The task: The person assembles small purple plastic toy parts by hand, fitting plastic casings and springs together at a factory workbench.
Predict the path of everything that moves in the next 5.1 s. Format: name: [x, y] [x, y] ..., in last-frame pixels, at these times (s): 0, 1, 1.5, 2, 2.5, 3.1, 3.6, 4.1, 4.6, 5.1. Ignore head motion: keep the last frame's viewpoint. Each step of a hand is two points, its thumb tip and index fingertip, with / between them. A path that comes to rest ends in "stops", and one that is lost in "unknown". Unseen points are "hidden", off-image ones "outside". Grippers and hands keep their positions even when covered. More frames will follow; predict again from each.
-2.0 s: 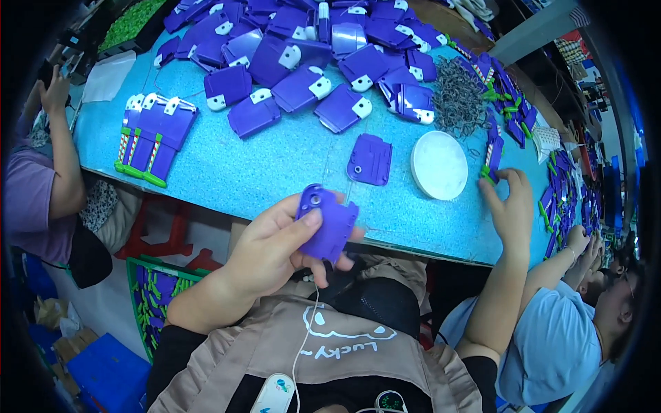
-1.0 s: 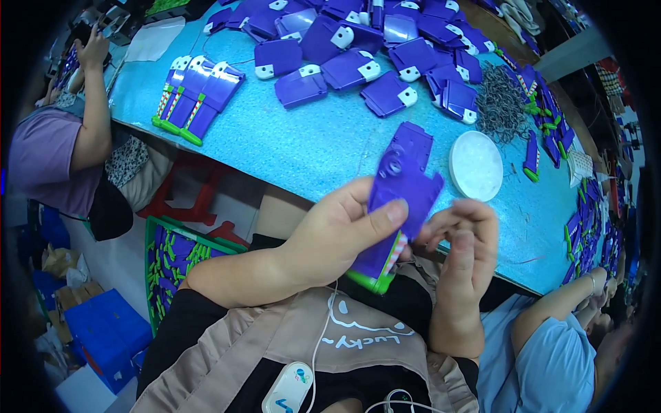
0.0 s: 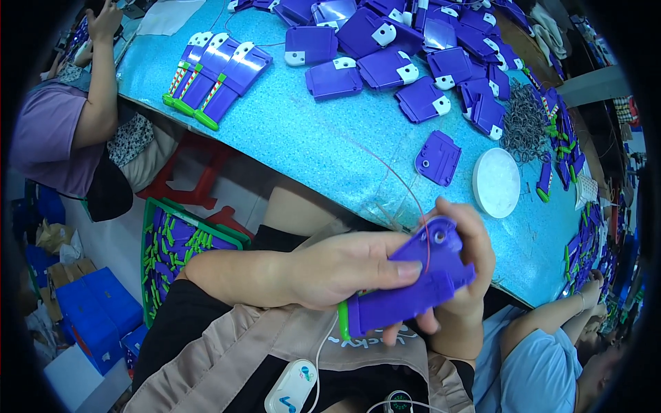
purple casing half: [438, 258] [303, 278] [443, 204] [445, 218] [443, 353] [446, 271] [444, 274] [458, 245] [457, 222] [456, 253]
purple wired part with green end: [380, 309] [324, 335] [406, 232] [403, 239] [365, 359] [404, 287] [405, 288] [416, 260] [416, 262] [416, 265]
left hand: [416, 264]/[437, 278] [281, 321]/[331, 295] [432, 240]/[437, 211] [428, 252]/[444, 215] [402, 375]/[427, 365] [429, 299]/[427, 287] [424, 300]/[423, 286] [425, 286]/[444, 253] [422, 257]/[444, 214] [425, 277]/[437, 254]
right hand: [437, 239]/[440, 204] [506, 214]/[516, 202] [475, 307]/[459, 208] [462, 245]/[487, 189] [440, 245]/[445, 224] [464, 265]/[492, 272] [462, 268]/[480, 256] [497, 242]/[509, 223] [431, 245]/[447, 238] [438, 252]/[481, 230]

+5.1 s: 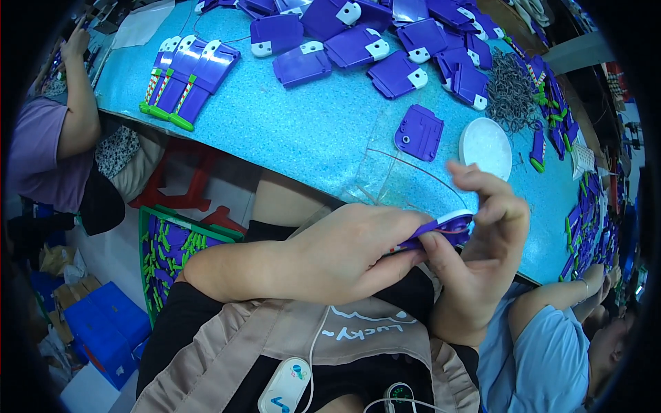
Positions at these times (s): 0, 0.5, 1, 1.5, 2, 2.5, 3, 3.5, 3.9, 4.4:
purple casing half: [444, 229] [425, 187] [416, 175] [418, 181] [424, 214] [417, 244] [416, 215] [382, 161] [364, 146] [431, 216]
purple casing cover: [418, 132] [418, 132] [418, 132] [418, 132] [418, 132] [418, 132] [418, 132] [418, 132] [407, 203] [426, 220]
purple wired part with green end: [403, 246] [379, 224] [382, 227] [384, 225] [386, 234] [381, 253] [369, 233] [336, 200] [333, 184] [383, 241]
small metal spring: hidden hidden [531, 197] [530, 176] [465, 209] [432, 221] [427, 202] [377, 146] [363, 130] hidden
left hand: [414, 258]/[424, 232] [398, 233]/[408, 201] [396, 215]/[400, 182] [396, 216]/[401, 191] [411, 245]/[420, 227] [406, 269]/[409, 260] [394, 247]/[397, 234] [371, 206]/[380, 179] [349, 189]/[363, 147] [407, 262]/[411, 226]
right hand: [425, 230]/[468, 202] [512, 186]/[530, 154] [519, 181]/[524, 178] [527, 178]/[538, 177] [459, 218]/[480, 210] [432, 218]/[450, 189] [452, 196]/[444, 136] [447, 162]/[467, 114] [409, 231]/[414, 203] [432, 224]/[451, 184]

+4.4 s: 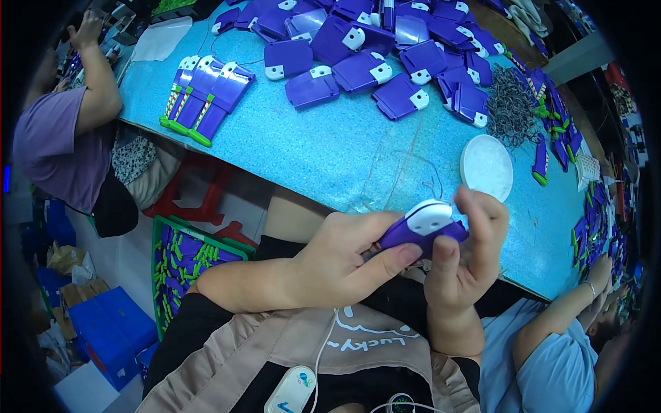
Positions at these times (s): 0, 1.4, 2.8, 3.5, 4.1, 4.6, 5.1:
purple casing half: [421, 222] [333, 240] [199, 77] stops
purple casing cover: [428, 232] [335, 235] [200, 77] stops
purple wired part with green end: [380, 246] [334, 318] [183, 112] [179, 108] stops
purple casing half: [312, 89] [312, 89] [383, 194] [375, 178] [437, 183] [430, 296] [417, 334]
purple casing cover: [312, 87] [312, 87] [384, 189] [429, 143] stops
purple wired part with green end: [540, 160] [540, 160] [540, 160] [540, 160] [482, 234] [360, 327] [352, 328]
left hand: [410, 273]/[415, 240] [304, 209]/[351, 201] [209, 64]/[193, 35] [383, 186]/[371, 127] [427, 207]/[438, 197] [403, 298]/[419, 320] [379, 355]/[417, 344]
right hand: [433, 237]/[452, 198] [341, 308]/[389, 180] [387, 225]/[402, 200] [538, 166]/[547, 157] [469, 260]/[482, 240] [404, 261]/[404, 234] [448, 199]/[454, 190]

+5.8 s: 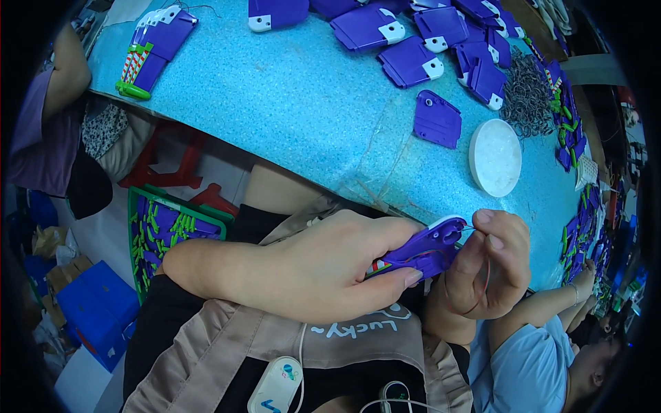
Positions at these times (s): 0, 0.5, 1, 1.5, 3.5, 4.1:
purple casing half: [432, 246] [428, 240] [433, 275] [434, 197] [402, 168] [399, 170]
purple wired part with green end: [384, 266] [391, 260] [380, 279] hidden [362, 219] [361, 220]
left hand: [409, 283]/[422, 255] [402, 276]/[419, 243] [399, 300]/[418, 272] [404, 242]/[417, 211] [385, 216]/[396, 190] [391, 209]/[398, 185]
right hand: [462, 229]/[490, 242] [454, 227]/[494, 245] [472, 236]/[471, 223] [422, 224]/[435, 211] [544, 180]/[539, 180] [542, 155]/[538, 152]

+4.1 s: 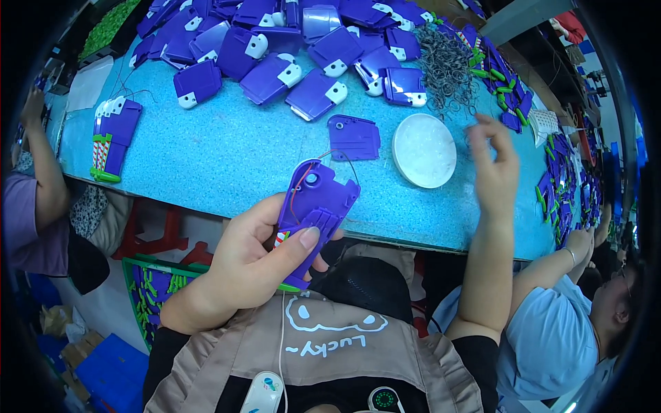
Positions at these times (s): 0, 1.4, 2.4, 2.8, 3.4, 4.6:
purple casing half: [321, 196] [379, 226] [286, 161] [342, 193] [350, 231] [354, 235]
purple casing cover: [354, 137] [354, 137] [364, 189] [376, 220] [354, 237] [346, 237]
purple wired part with green end: [299, 248] [344, 257] [277, 220] [314, 232] [309, 261] [349, 309]
small metal spring: [472, 132] [377, 215] [269, 145] [334, 178] hidden hidden
left hand: [319, 232]/[328, 208] [356, 266]/[362, 252] [276, 210]/[286, 171] [316, 244]/[327, 196] [349, 261]/[343, 229] [309, 229]/[349, 214]
right hand: [480, 128]/[478, 127] [358, 230]/[379, 161] [350, 229]/[356, 193] [379, 229]/[385, 200] [353, 252]/[372, 223] [330, 316]/[338, 191]

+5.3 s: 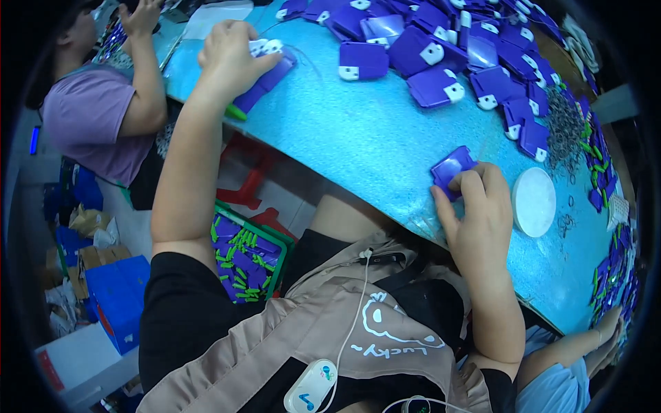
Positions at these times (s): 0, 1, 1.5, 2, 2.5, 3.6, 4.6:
purple casing half: [273, 64] [292, 74] stops
purple casing cover: [273, 64] [292, 74] stops
purple wired part with green end: [248, 98] [267, 105] stops
purple casing half: [453, 172] [433, 218] [448, 233] [491, 197] [464, 296] [472, 271] [468, 261]
purple casing cover: [453, 170] [472, 185] [458, 178] stops
purple wired part with green end: hidden [606, 201] [578, 240] [501, 243] [397, 331] [435, 285] [438, 280]
left hand: [278, 50]/[260, 27] [442, 225]/[425, 152] [442, 215]/[456, 220] [486, 236]/[494, 208] [457, 304]/[468, 314] [452, 303]/[460, 283] [450, 291]/[451, 269]
right hand: [438, 205]/[460, 183] [519, 194]/[527, 184] [579, 243]/[585, 238] [505, 263]/[505, 253] [433, 281]/[435, 238] [486, 267]/[501, 254] [485, 258]/[499, 254]

